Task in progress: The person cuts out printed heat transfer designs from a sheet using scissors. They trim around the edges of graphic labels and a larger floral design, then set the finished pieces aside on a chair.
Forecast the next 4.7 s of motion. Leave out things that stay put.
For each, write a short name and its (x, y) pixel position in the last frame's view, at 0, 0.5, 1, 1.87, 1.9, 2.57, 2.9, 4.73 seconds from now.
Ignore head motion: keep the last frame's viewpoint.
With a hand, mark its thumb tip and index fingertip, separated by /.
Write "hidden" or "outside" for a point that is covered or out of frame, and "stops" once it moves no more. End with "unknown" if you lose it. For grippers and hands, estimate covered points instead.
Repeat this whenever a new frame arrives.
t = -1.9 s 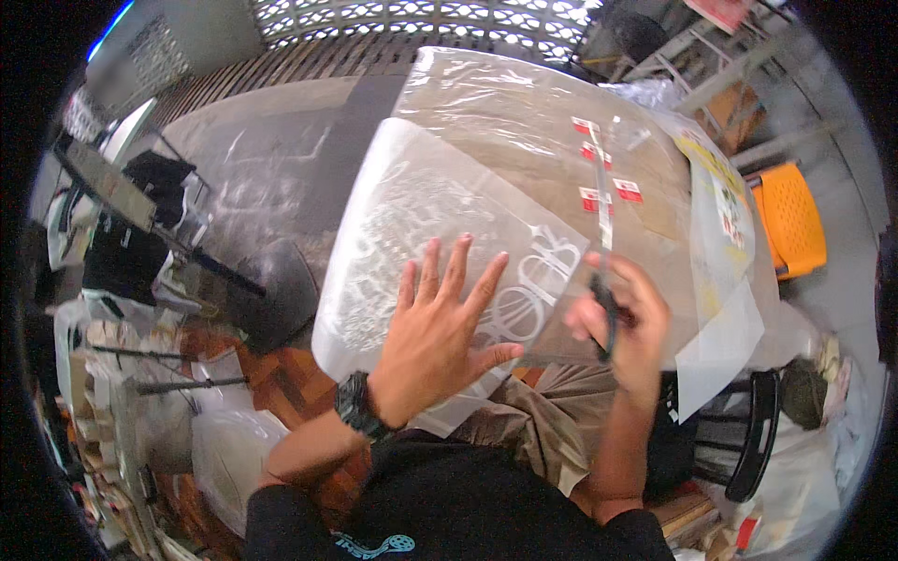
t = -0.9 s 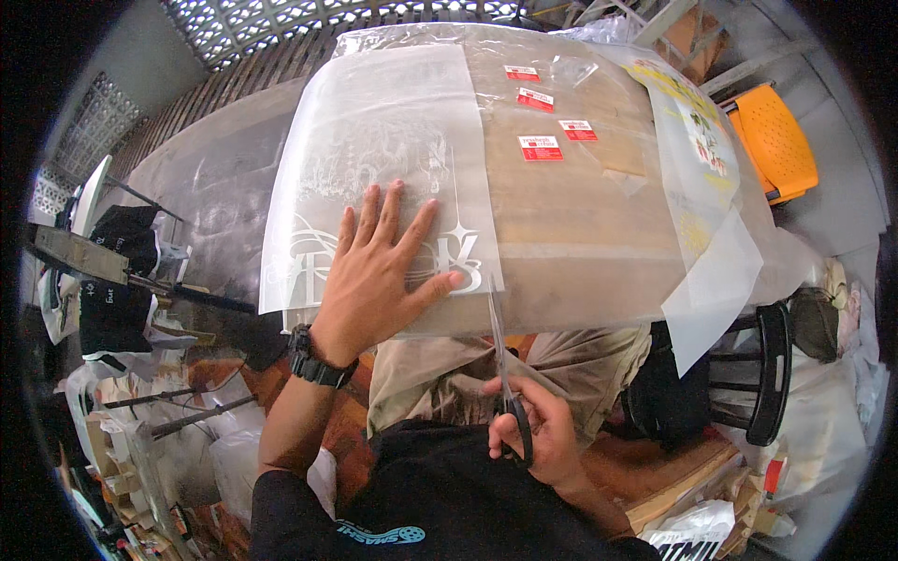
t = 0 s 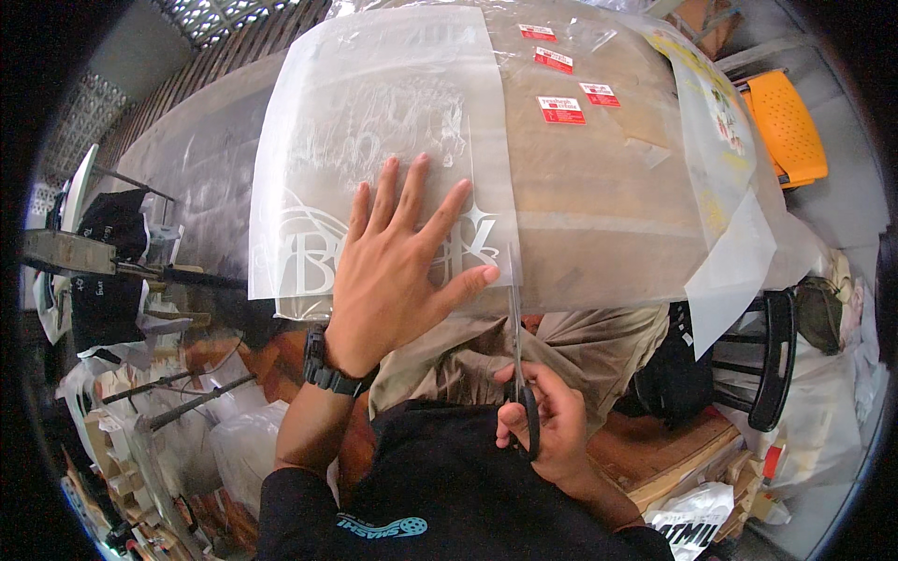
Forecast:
black-handled scissors: (518, 359) (522, 354) (522, 295) (508, 179) (508, 175) (504, 109) (493, 73) (692, 242)
large transfer sheet with white lettering: (386, 146) (386, 146) (385, 147) (384, 145) (384, 143) (387, 144) (384, 145) (412, 165)
left hand: (488, 274)/(460, 183) (492, 279)/(461, 181) (491, 278)/(463, 180) (489, 280)/(462, 184) (491, 281)/(463, 184) (495, 282)/(464, 188) (496, 286)/(464, 190) (269, 504)/(265, 507)
right hand: (487, 410)/(500, 376) (492, 403)/(525, 328) (496, 329)/(523, 268) (483, 185)/(503, 159) (482, 179)/(503, 154) (474, 89)/(497, 87) (464, 49)/(487, 54) (676, 230)/(673, 196)

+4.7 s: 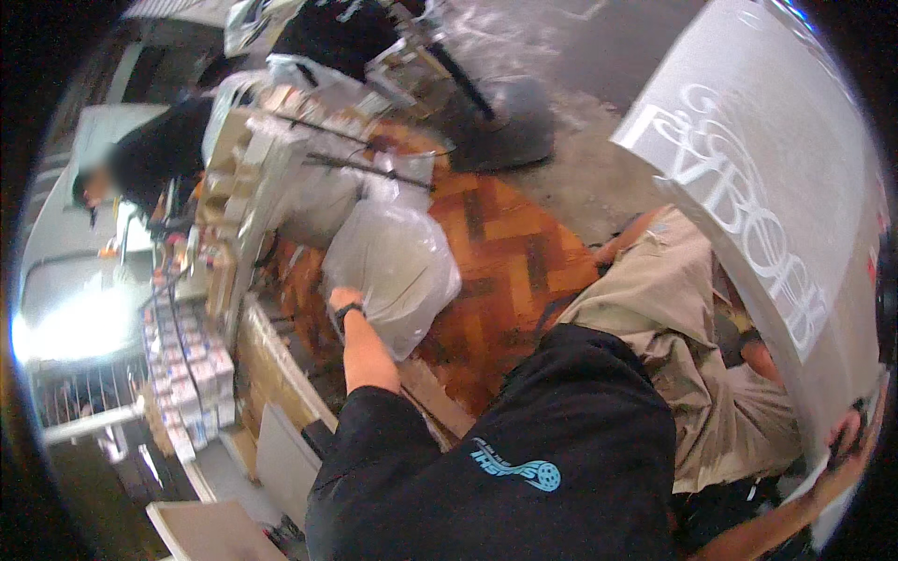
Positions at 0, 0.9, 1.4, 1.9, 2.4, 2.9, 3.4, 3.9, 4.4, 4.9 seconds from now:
black-handled scissors: (846, 438) (840, 365) (840, 380) (840, 396) stops
large transfer sheet with white lettering: (765, 175) (768, 150) hidden hidden (756, 500) (736, 490) (736, 485) (733, 497) (731, 510) (729, 517)
left hand: (357, 297)/(350, 296) (658, 166)/(666, 143) unknown
right hand: (852, 419)/(866, 396) (818, 392)/(816, 393) (834, 390)/(862, 377) unknown

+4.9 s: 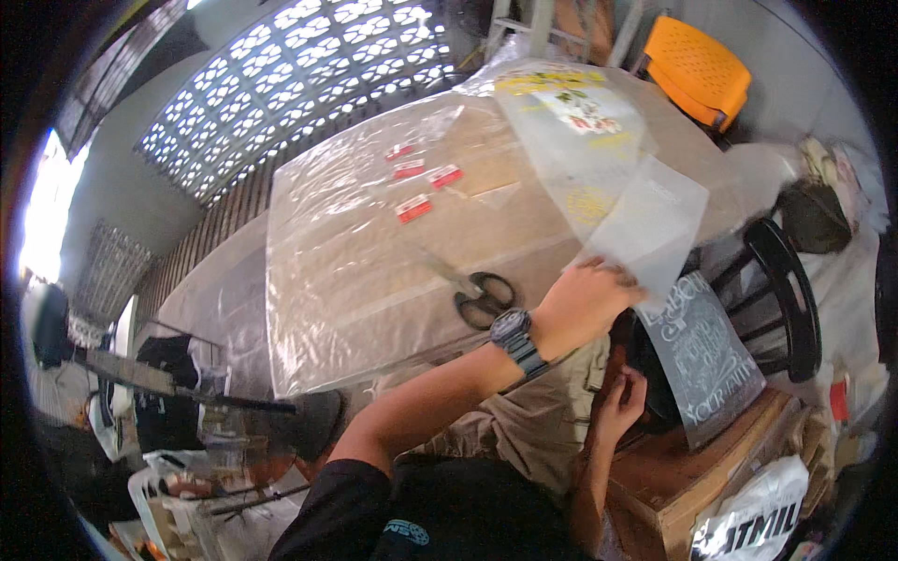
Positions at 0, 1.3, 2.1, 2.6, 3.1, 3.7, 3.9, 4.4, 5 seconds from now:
black-handled scissors: (470, 290) (489, 293) (377, 424) (378, 419) (384, 419) (385, 418) (376, 409) (367, 398) (357, 388)
transfer film with small white logo: (645, 231) (382, 350) (348, 329) (346, 332) stops
left hand: (611, 304)/(633, 291) (333, 362)/(331, 345) (328, 373)/(314, 355) stops
right hand: (619, 371)/(621, 365) (516, 320)/(512, 282) (381, 469)/(401, 446) (375, 458)/(401, 437) (385, 465)/(401, 436) (386, 461)/(399, 434) (379, 449)/(395, 415) (372, 435)/(401, 409) (361, 423)/(394, 399)

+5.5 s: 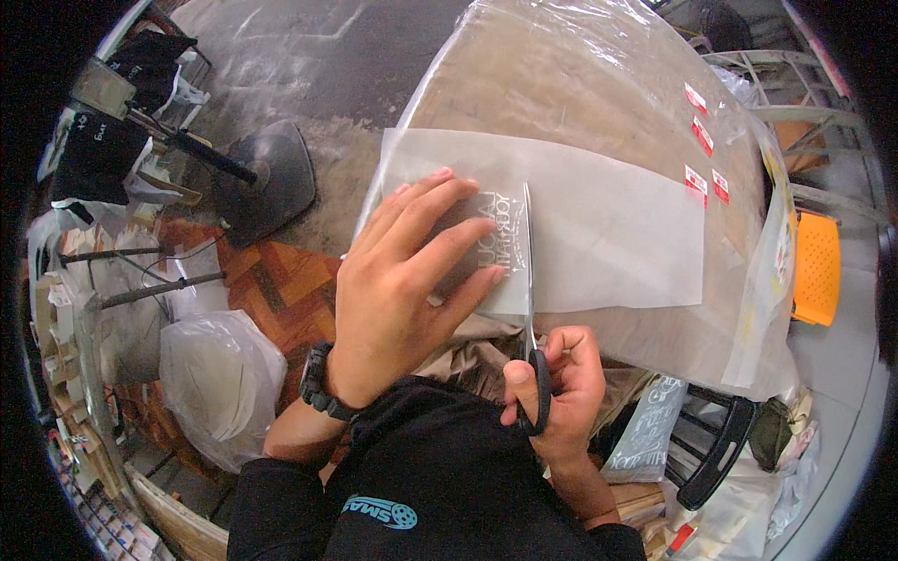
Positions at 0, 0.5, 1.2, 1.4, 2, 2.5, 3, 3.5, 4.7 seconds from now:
black-handled scissors: (532, 323) (537, 281) (607, 231) (617, 227) (813, 319) (696, 374) (704, 354) (706, 355) (707, 343)
transfer film with small white logo: (530, 220) (512, 224) (375, 225) (357, 181) (789, 237) (829, 267) (816, 276) (817, 286) (785, 296)
left hand: (482, 272)/(482, 225) (481, 272)/(481, 226) (348, 261)/(325, 229) (317, 228)/(305, 188) (715, 328)/(778, 239) (780, 322)/(826, 260) (774, 331)/(813, 268) (778, 345)/(814, 275) (746, 349)/(778, 282)
right hand: (503, 362)/(544, 351) (512, 297)/(545, 300) (588, 277)/(612, 245) (582, 259)/(607, 212) (790, 307)/(805, 288) (649, 403)/(680, 365) (658, 371)/(689, 349) (656, 367)/(687, 351) (665, 355)/(686, 344)

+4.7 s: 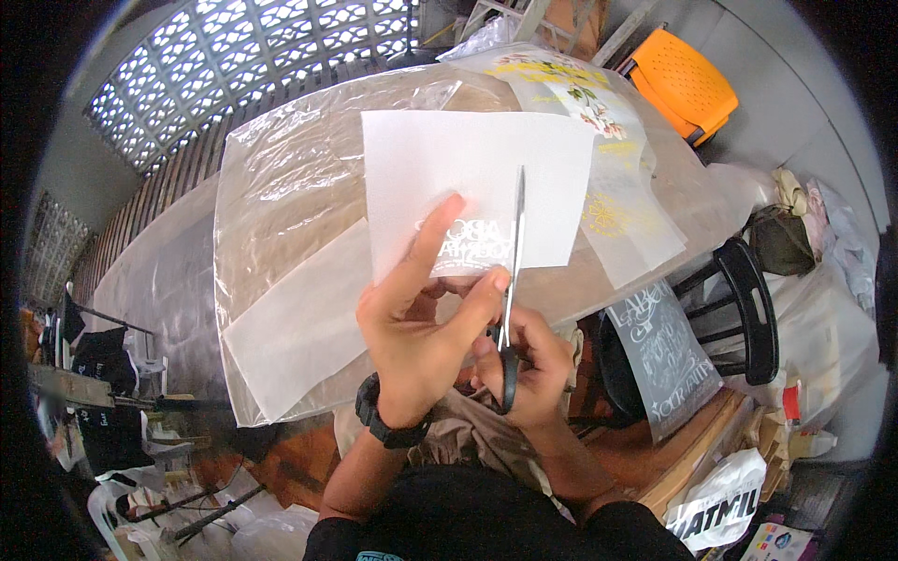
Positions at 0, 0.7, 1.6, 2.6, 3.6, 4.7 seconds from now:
black-handled scissors: (509, 295) (517, 299) (609, 269) (473, 338) (476, 332) (492, 320)
transfer film with small white logo: (477, 194) (485, 230) (469, 223) (443, 194) (452, 201) (474, 219)
left hand: (496, 276)/(450, 197) (499, 305)/(468, 235) (438, 284)/(416, 228) (427, 272)/(390, 204) (440, 272)/(403, 205) (460, 289)/(435, 226)
right hand: (468, 344)/(485, 316) (493, 323)/(495, 305) (541, 266)/(565, 239) (437, 392)/(447, 351) (442, 382)/(455, 343) (452, 365)/(466, 338)

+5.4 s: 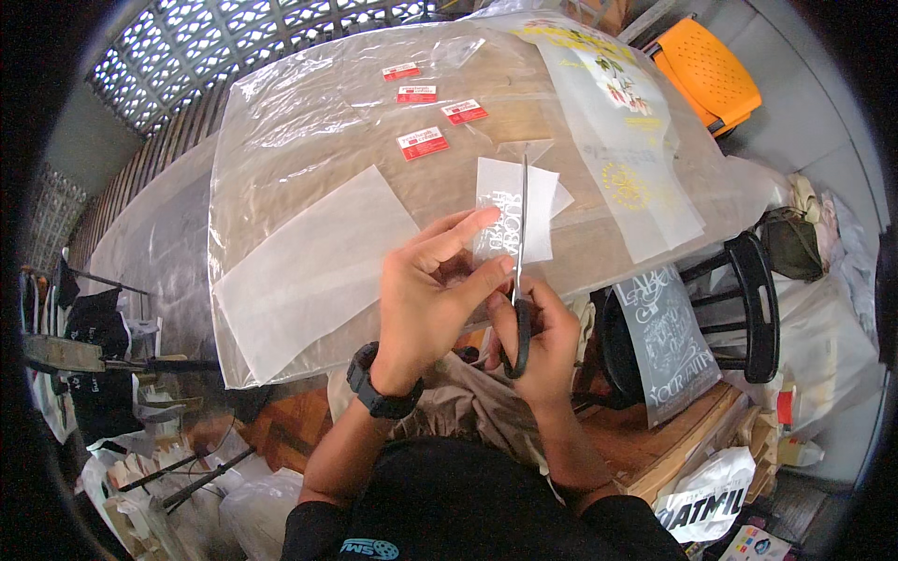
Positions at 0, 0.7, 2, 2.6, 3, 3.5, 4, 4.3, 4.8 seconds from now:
black-handled scissors: (518, 278) (602, 235) (505, 306) (517, 305) (607, 242) (585, 289) (515, 336) stops
transfer film with small white logo: (508, 210) (464, 206) (462, 198) (480, 212) (497, 259) (471, 215) (474, 198) (478, 203) (480, 206)
left hand: (503, 266)/(493, 213) (449, 230)/(434, 188) (482, 234)/(446, 167) (504, 242)/(470, 183) (496, 292)/(457, 152) (484, 254)/(471, 206) (487, 253)/(473, 176) (490, 258)/(476, 178) (495, 259)/(482, 181)
right hand: (487, 300)/(491, 294) (541, 266)/(547, 233) (473, 342)/(482, 316) (484, 337)/(498, 314) (545, 271)/(571, 227) (537, 327)/(547, 278) (473, 385)/(489, 352) (474, 379)/(487, 352) (478, 372)/(490, 348)

